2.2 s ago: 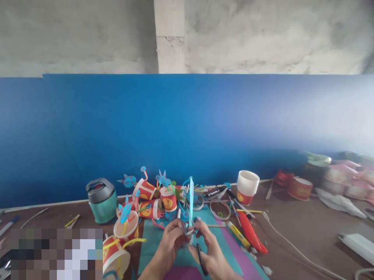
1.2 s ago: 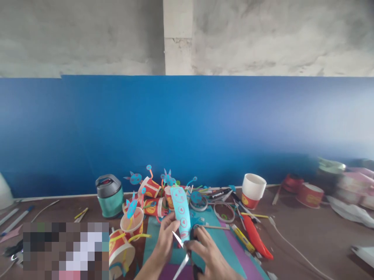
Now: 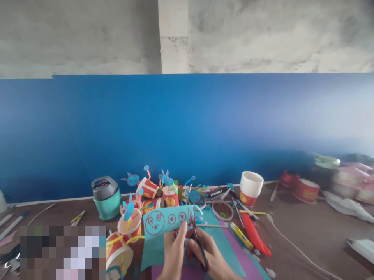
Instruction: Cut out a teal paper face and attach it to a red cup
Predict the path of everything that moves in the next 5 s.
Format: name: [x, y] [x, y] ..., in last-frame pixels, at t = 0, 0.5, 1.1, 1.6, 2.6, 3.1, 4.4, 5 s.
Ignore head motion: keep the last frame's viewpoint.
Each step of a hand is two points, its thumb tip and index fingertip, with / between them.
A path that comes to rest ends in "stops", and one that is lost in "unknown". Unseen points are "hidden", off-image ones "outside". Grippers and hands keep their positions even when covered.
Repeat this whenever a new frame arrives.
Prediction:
teal paper strip with drawn face and hearts: [167, 219] [167, 220] [168, 220] [168, 219] [167, 217] [166, 216] [167, 210] [171, 198]
left hand: [187, 221]/[191, 227] [188, 222]/[193, 236] [187, 221]/[192, 241] [186, 222]/[189, 238] [188, 220]/[191, 222] [187, 219]/[187, 229] [184, 218]/[179, 238] [178, 213]/[179, 222]
right hand: [189, 242]/[186, 244] [190, 240]/[188, 245] [190, 238]/[189, 246] [190, 237]/[191, 246] [189, 238]/[190, 245] [187, 241]/[191, 246] [188, 237]/[191, 247] [190, 241]/[188, 221]

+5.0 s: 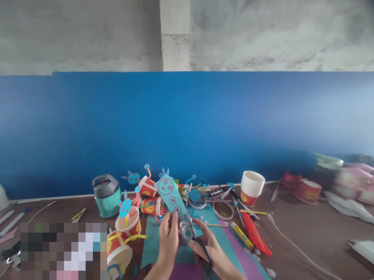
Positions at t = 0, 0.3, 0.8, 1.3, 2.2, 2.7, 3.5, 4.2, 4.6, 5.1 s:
teal paper strip with drawn face and hearts: [171, 197] [177, 197] [187, 194] [189, 195] [190, 194] [196, 197] [203, 202] stops
left hand: [179, 212]/[179, 221] [183, 214]/[184, 221] [184, 216]/[185, 224] [185, 216]/[185, 225] [186, 217]/[187, 225] [186, 215]/[184, 222] [184, 213]/[185, 226] [186, 215]/[184, 228] stops
right hand: [190, 240]/[189, 220] [191, 238]/[188, 219] [189, 239]/[186, 225] [189, 242]/[185, 228] stops

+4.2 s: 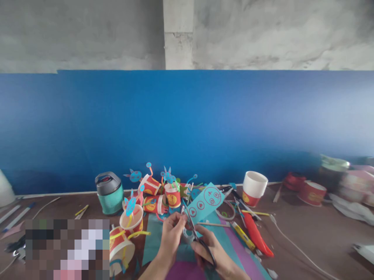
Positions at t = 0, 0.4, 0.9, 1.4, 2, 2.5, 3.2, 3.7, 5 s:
black-handled scissors: [197, 237] [197, 237] [197, 237] [197, 237] [197, 236] [197, 236] [198, 236] [198, 237] [197, 263]
teal paper strip with drawn face and hearts: [205, 202] [204, 202] [204, 203] [207, 206] [207, 208] [207, 206] [213, 212] [213, 217] [200, 236]
left hand: [187, 214]/[185, 227] [185, 213]/[185, 228] [187, 215]/[184, 229] [189, 217]/[184, 230] [190, 218]/[185, 230] [189, 218]/[186, 230] [188, 218]/[184, 230] [188, 217]/[183, 229] [193, 232]/[187, 232]
right hand: [192, 243]/[186, 230] [192, 241]/[188, 228] [191, 241]/[188, 228] [192, 241]/[187, 231] [191, 240]/[186, 231] [189, 239]/[187, 231] [190, 238]/[191, 233] [189, 241]/[186, 231] outside

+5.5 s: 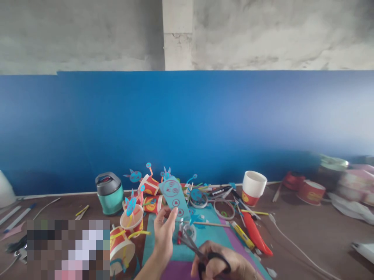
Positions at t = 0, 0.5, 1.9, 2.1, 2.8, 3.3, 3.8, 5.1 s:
black-handled scissors: [200, 254] [197, 238] [200, 234] stops
teal paper strip with drawn face and hearts: [175, 198] hidden [177, 213] [177, 214] [177, 213] [176, 213] [176, 212] [179, 206]
right hand: [208, 273]/[203, 277] [192, 246]/[186, 243] [193, 231]/[194, 240] [193, 231]/[193, 239] [192, 232]/[194, 239] [191, 234]/[191, 240] [192, 233]/[193, 240] [189, 235]/[192, 220]

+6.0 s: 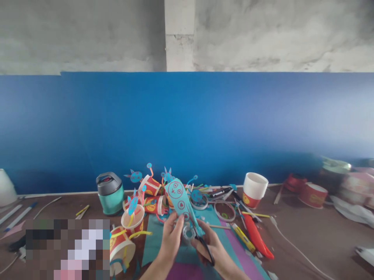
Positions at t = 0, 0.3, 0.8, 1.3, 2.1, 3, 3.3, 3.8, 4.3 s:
teal paper strip with drawn face and hearts: [179, 199] [180, 201] [180, 200] [174, 197] [184, 202] [177, 195] [180, 196] [190, 200] [190, 200]
left hand: [185, 215]/[190, 212] [187, 216]/[191, 214] [185, 215]/[189, 212] [182, 213]/[184, 214] [187, 219]/[192, 218] [184, 215]/[186, 220] [186, 215]/[180, 230] [191, 220]/[189, 235] [191, 219]/[190, 234]
right hand: [189, 239]/[189, 221] [189, 238]/[190, 223] [188, 238]/[187, 226] [190, 244]/[191, 221] [194, 237]/[192, 220] [189, 242]/[192, 229] [190, 240]/[193, 233] [192, 238]/[189, 238] [191, 238]/[189, 239]

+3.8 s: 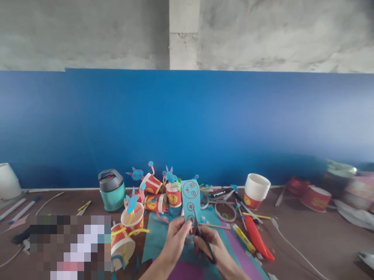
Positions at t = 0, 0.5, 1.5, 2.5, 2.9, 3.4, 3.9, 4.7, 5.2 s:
black-handled scissors: [199, 234] [199, 234] [200, 235] [199, 235] [199, 235] [198, 234] [198, 235] [196, 238] [193, 244]
teal paper strip with drawn face and hearts: [191, 199] [191, 199] [194, 199] [198, 200] [200, 200] [204, 203] [205, 206] [205, 227] [206, 236]
left hand: [192, 219]/[190, 234] [192, 219]/[190, 233] [189, 219]/[187, 231] [191, 219]/[189, 231] [190, 218]/[187, 230] [189, 216]/[182, 231] [188, 215]/[181, 230] [181, 212]/[180, 222] [182, 213]/[181, 224]
right hand: [192, 237]/[189, 237] [192, 237]/[189, 238] [192, 234]/[189, 239] [191, 236]/[189, 241] [191, 235]/[189, 243] [189, 236]/[190, 237] [188, 236]/[191, 238] [188, 239]/[190, 247] [184, 248]/[182, 249]

